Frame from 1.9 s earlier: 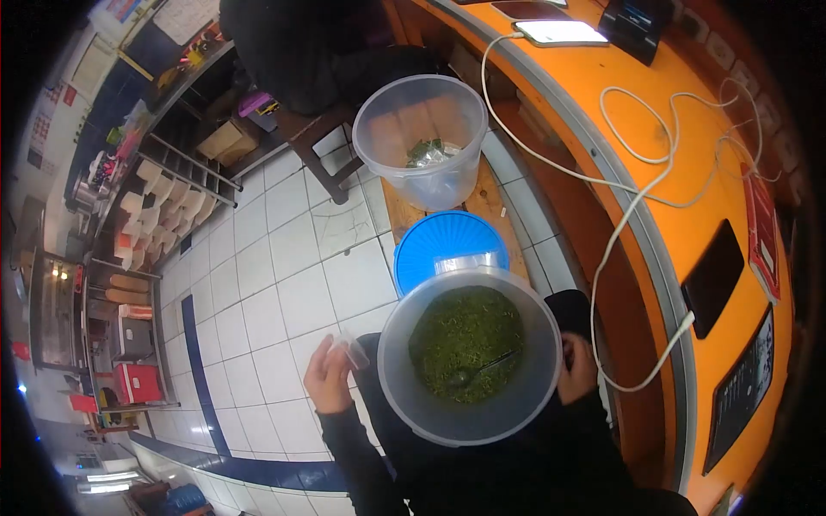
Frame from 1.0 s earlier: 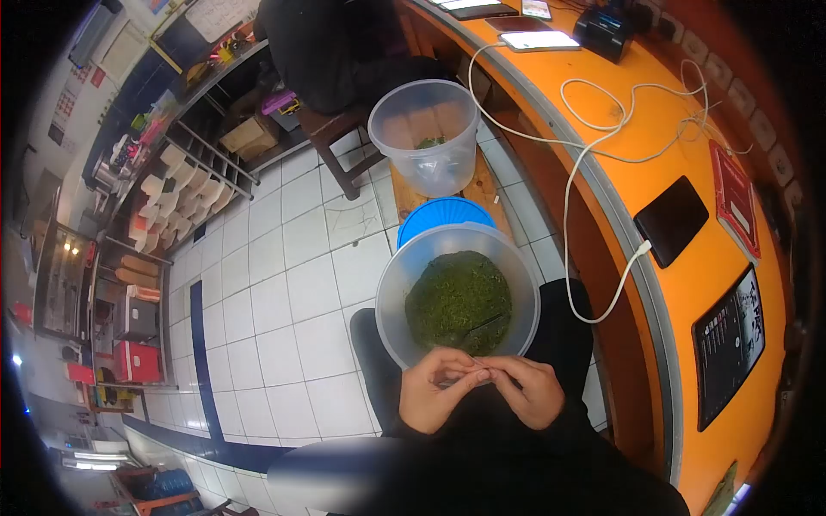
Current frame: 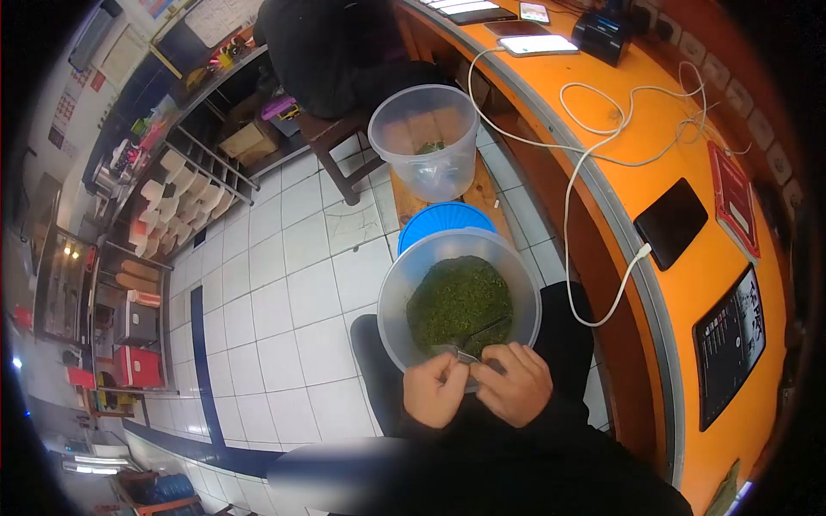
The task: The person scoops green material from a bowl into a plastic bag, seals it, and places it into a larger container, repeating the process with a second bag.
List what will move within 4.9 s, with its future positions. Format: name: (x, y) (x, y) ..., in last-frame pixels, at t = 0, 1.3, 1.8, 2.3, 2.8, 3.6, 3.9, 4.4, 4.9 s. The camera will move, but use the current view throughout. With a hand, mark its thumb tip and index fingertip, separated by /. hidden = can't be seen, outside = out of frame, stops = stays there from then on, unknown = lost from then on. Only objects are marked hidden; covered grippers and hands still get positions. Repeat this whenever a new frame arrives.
small clear plastic bag: (457, 360) (482, 454) (469, 442) (437, 444) (453, 390) (380, 385) (381, 399) stops
metal spoon: (481, 330) (481, 330) (481, 330) (481, 330) (481, 330) (464, 332) (474, 334) (487, 320) hidden
left hand: (462, 363)/(458, 370) (479, 427)/(483, 422) (470, 424)/(460, 400) (482, 413)/(467, 393) (463, 409)/(458, 375) (411, 390)/(397, 369) (411, 402)/(393, 377) (407, 402)/(390, 379) (414, 401)/(400, 381)
right hand: (483, 377)/(481, 364) (515, 427)/(499, 430) (493, 431)/(485, 420) (469, 444)/(458, 438) (454, 403)/(447, 409) (465, 328)/(467, 312) (491, 319)/(491, 309) (484, 310)/(483, 300) (472, 299)/(474, 298)

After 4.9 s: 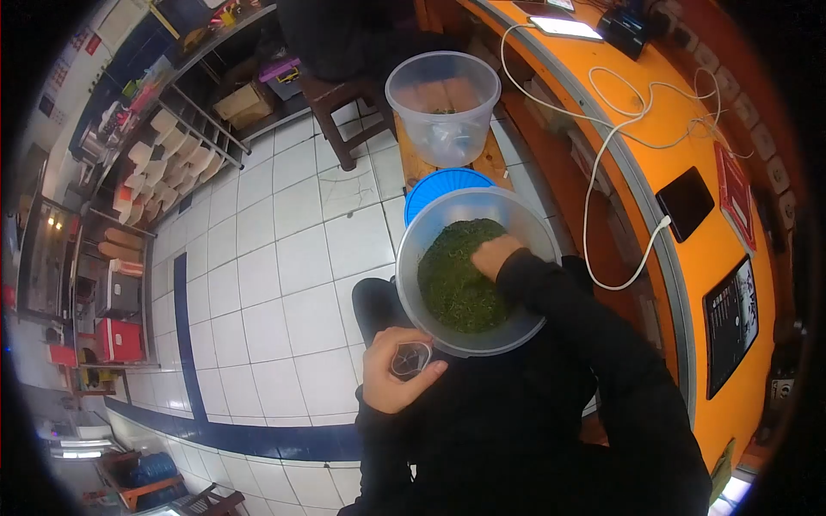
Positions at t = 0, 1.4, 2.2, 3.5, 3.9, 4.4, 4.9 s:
small clear plastic bag: (409, 360) (399, 353) (398, 352) (397, 352) (397, 350) (398, 349) (412, 299)
metal spoon: hidden (483, 281) hidden hidden (483, 287) (481, 285) (493, 246)
left hand: (442, 362)/(426, 340) (432, 353)/(413, 334) stops
right hand: (488, 262)/(489, 262) (494, 268)/(496, 269) (489, 255)/(480, 251) (491, 272)/(491, 271) (492, 275)/(493, 274) (493, 274)/(491, 273) (526, 222)/(523, 216)

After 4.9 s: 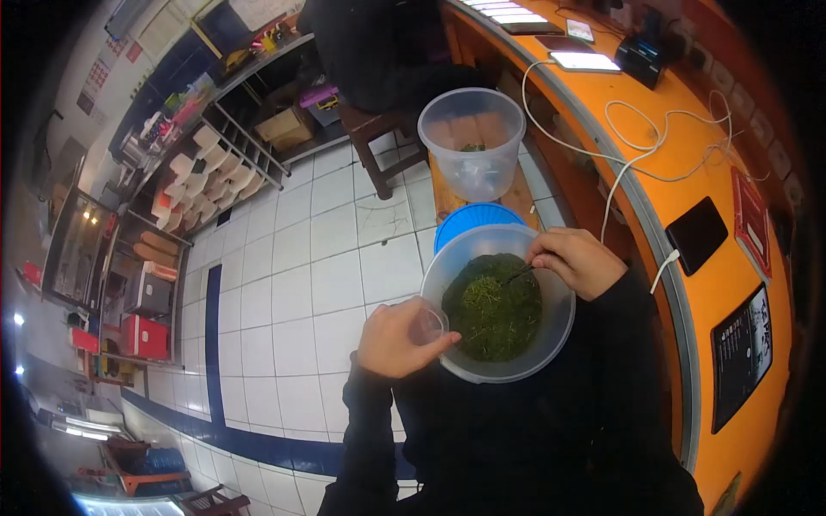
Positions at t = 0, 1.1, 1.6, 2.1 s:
small clear plastic bag: (430, 325) (485, 315) (502, 323) (498, 326)
left hand: (455, 335)/(428, 318) (514, 322)/(484, 300) (483, 307)/(482, 292) (478, 305)/(477, 297)
right hand: (537, 258)/(534, 253) (514, 320)/(512, 297) (525, 313)/(530, 301) (519, 317)/(524, 301)

